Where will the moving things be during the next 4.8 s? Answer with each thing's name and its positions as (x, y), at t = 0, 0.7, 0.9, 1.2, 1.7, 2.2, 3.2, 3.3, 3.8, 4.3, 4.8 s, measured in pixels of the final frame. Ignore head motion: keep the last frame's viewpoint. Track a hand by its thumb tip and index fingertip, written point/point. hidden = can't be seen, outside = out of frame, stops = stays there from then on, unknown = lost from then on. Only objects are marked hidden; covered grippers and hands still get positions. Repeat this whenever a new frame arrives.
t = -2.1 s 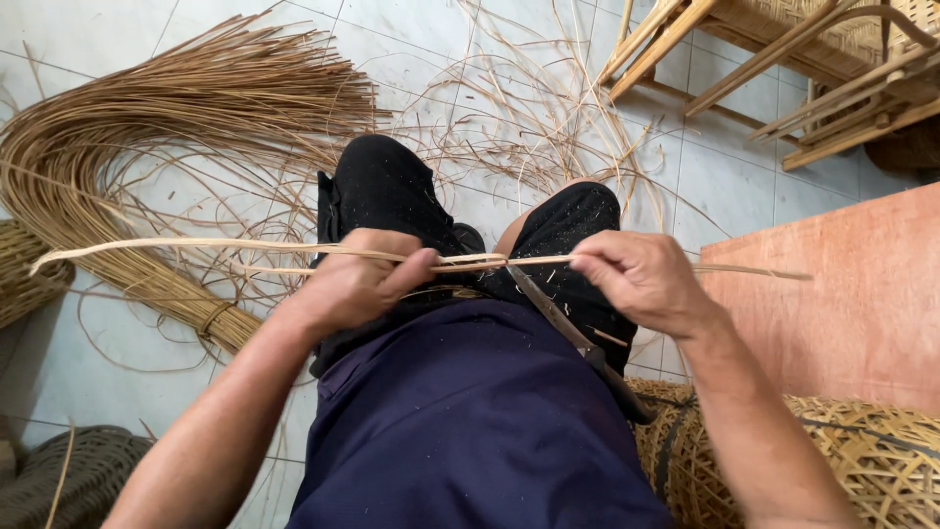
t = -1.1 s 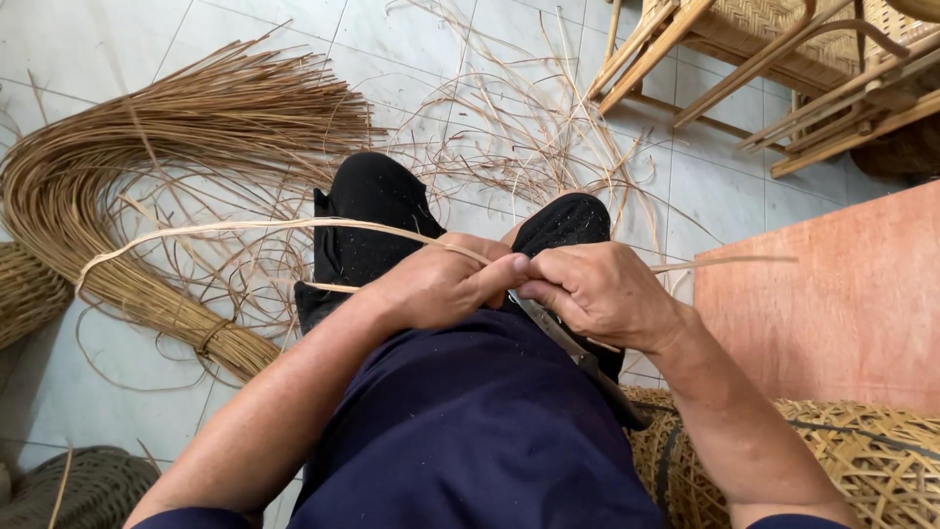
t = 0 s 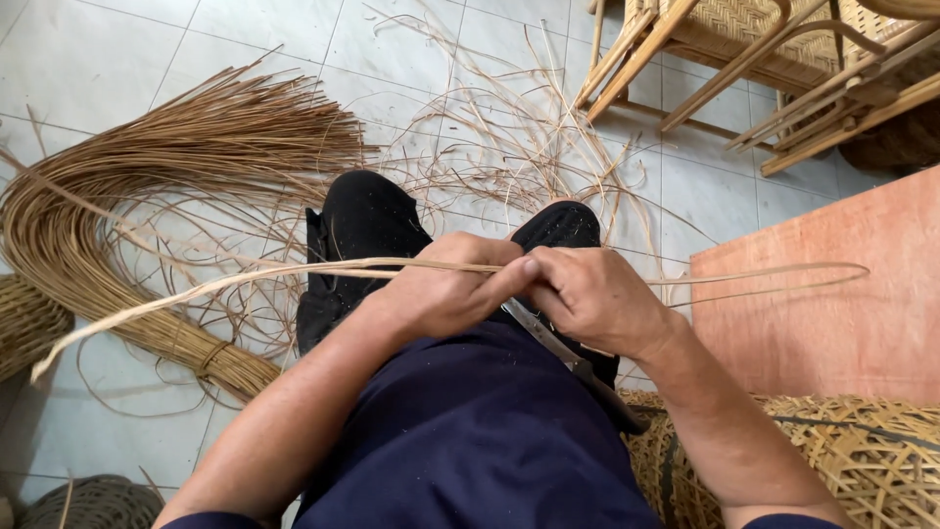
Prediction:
long thin split rattan strip: (477, 267) (478, 267) (480, 264) (486, 245) (516, 238) (473, 325) (468, 330) (466, 337) (453, 325) (444, 321) (452, 314)
left hand: (537, 263)/(513, 291) (425, 268)/(395, 297) (440, 280)/(423, 277) (471, 249)/(482, 247) (500, 250)/(508, 237) (520, 331)/(490, 303) (541, 331)/(495, 333) (540, 324)/(499, 334) (523, 317)/(508, 341) (509, 313)/(495, 342) (514, 323)/(468, 343)
right hand: (527, 276)/(531, 287) (555, 276)/(550, 282) (545, 262)/(536, 286) (579, 257)/(553, 270) (592, 258)/(570, 269) (536, 318)/(532, 343) (535, 320)/(539, 357) (532, 329)/(540, 361) (524, 324)/(525, 351) (520, 326)/(516, 347) (509, 320)/(510, 343)

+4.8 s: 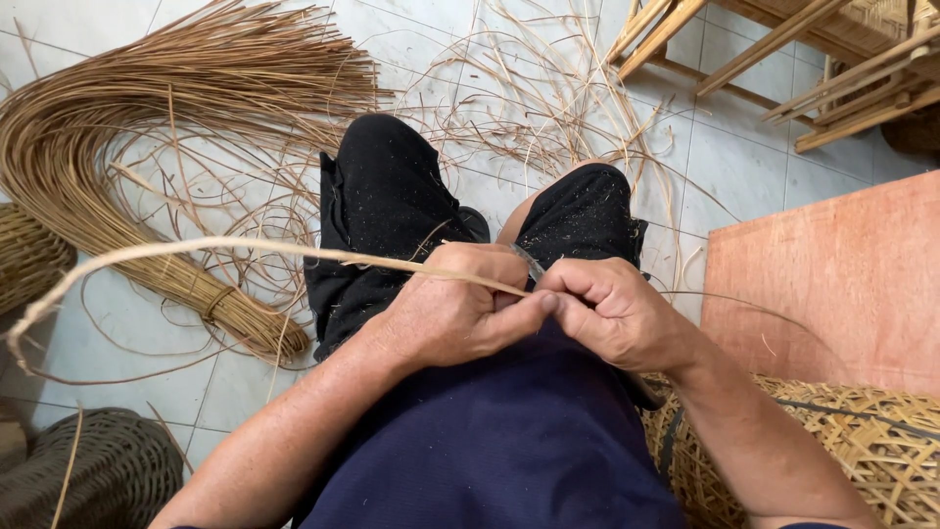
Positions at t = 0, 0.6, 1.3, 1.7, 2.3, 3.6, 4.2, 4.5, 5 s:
long thin split rattan strip: (482, 282) (498, 264) (504, 237) (530, 249) (525, 205) (499, 226) (529, 253) (511, 248) (509, 238)
left hand: (551, 298)/(497, 315) (457, 251)/(455, 282) (589, 234)/(542, 247) (490, 216)/(488, 262) (513, 226)/(498, 244) (534, 265)/(493, 263) (528, 233)/(513, 270) (471, 204)/(478, 243) (461, 216)/(450, 231)
right hand: (542, 293)/(541, 317) (602, 266)/(587, 284) (563, 240)/(573, 244) (595, 247)/(596, 261) (569, 230)/(578, 241) (549, 252)/(552, 263) (543, 258)/(537, 267) (574, 254)/(560, 270) (545, 251)/(544, 238)

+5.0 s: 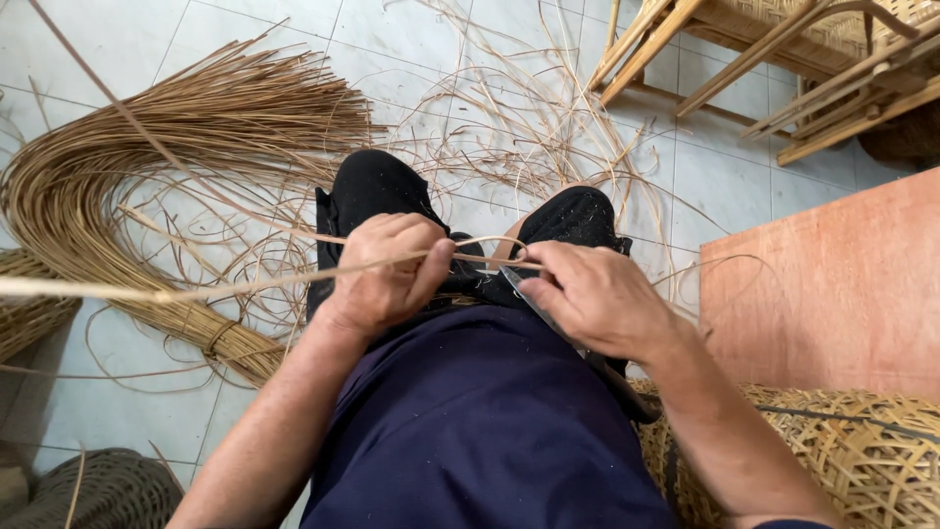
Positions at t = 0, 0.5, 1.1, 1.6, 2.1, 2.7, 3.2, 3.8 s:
long thin split rattan strip: (492, 260) (467, 241) (484, 263) (464, 249) (481, 257) (486, 224) (501, 237) (495, 244)
left hand: (445, 241)/(436, 256) (502, 239)/(492, 268) (424, 232)/(432, 251) (500, 243)/(479, 269) (412, 210)/(423, 245) (456, 205)/(442, 216) (490, 213)/(472, 238) (458, 225)/(427, 240)
right hand: (526, 271)/(526, 259) (497, 269)/(522, 284) (537, 268)/(536, 280) (505, 269)/(514, 283) (560, 263)/(556, 286) (522, 233)/(524, 237) (527, 241)/(532, 250) (534, 254)/(532, 247)

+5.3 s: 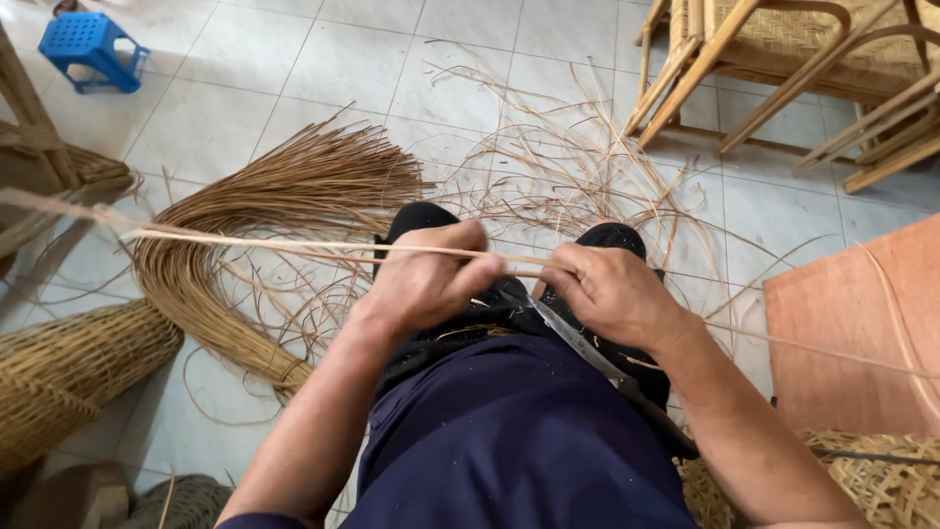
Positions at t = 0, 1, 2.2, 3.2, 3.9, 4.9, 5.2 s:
long thin split rattan strip: (521, 269) (495, 284) (555, 173) (544, 199) (516, 211) (516, 249) (518, 259)
left hand: (503, 265)/(483, 266) (430, 250)/(420, 280) (503, 156)/(474, 181) (483, 182)/(467, 211) (565, 211)/(524, 235) (456, 230)/(442, 261) (482, 240)/(462, 263)
right hand: (543, 274)/(552, 284) (575, 301)/(573, 294) (605, 196)/(596, 193) (620, 223)/(617, 208) (551, 225)/(559, 229) (582, 261)/(579, 259) (561, 272)/(555, 262)

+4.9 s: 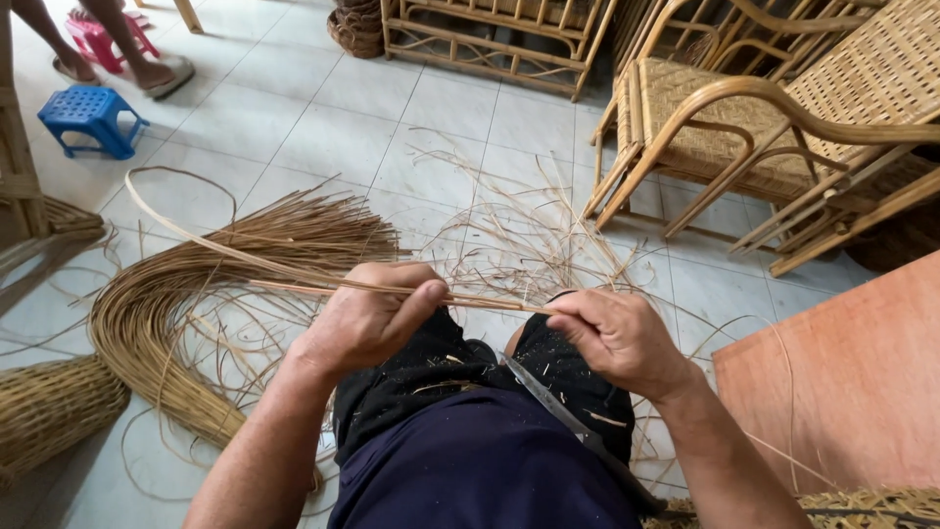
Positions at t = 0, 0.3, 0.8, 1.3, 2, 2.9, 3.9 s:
long thin split rattan strip: (492, 304) (494, 313) (469, 294) (479, 314) (452, 311) (346, 338) (276, 304)
left hand: (443, 285)/(428, 312) (464, 294)/(444, 315) (488, 296)/(476, 323) (445, 297)/(433, 310) (395, 285)/(407, 305) (440, 330)/(432, 349) (373, 344)/(415, 338)
right hand: (548, 316)/(545, 315) (530, 326)/(525, 318) (524, 320)/(522, 322) (528, 333)/(527, 332) (551, 331)/(553, 337) (483, 340)/(481, 345) (523, 312)/(513, 317)

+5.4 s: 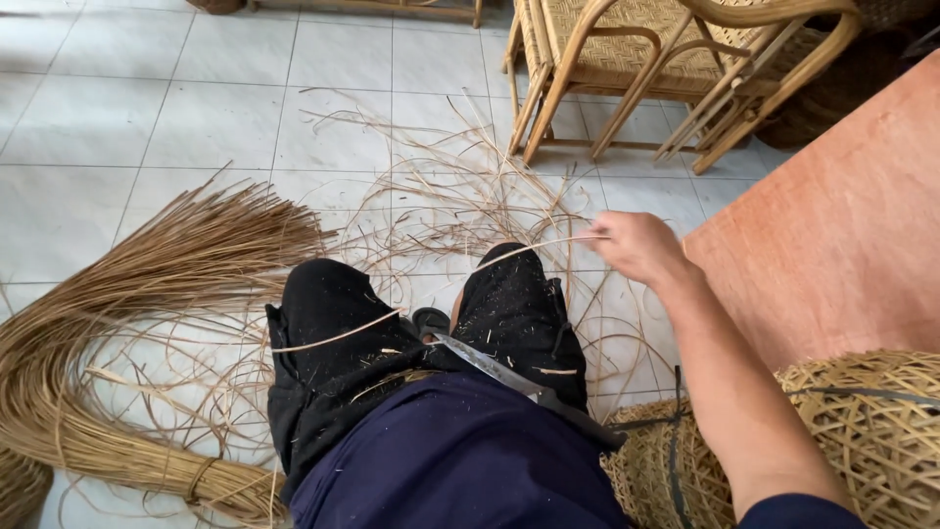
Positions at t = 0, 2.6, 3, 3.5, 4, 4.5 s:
long thin split rattan strip: (521, 250) (461, 217) (544, 188) (268, 410) (187, 468) outside
right hand: (578, 246)/(583, 246) (652, 290)/(650, 283) (627, 366)/(629, 369) (659, 388)/(659, 388) (435, 227)/(429, 208) (322, 408)/(311, 398)

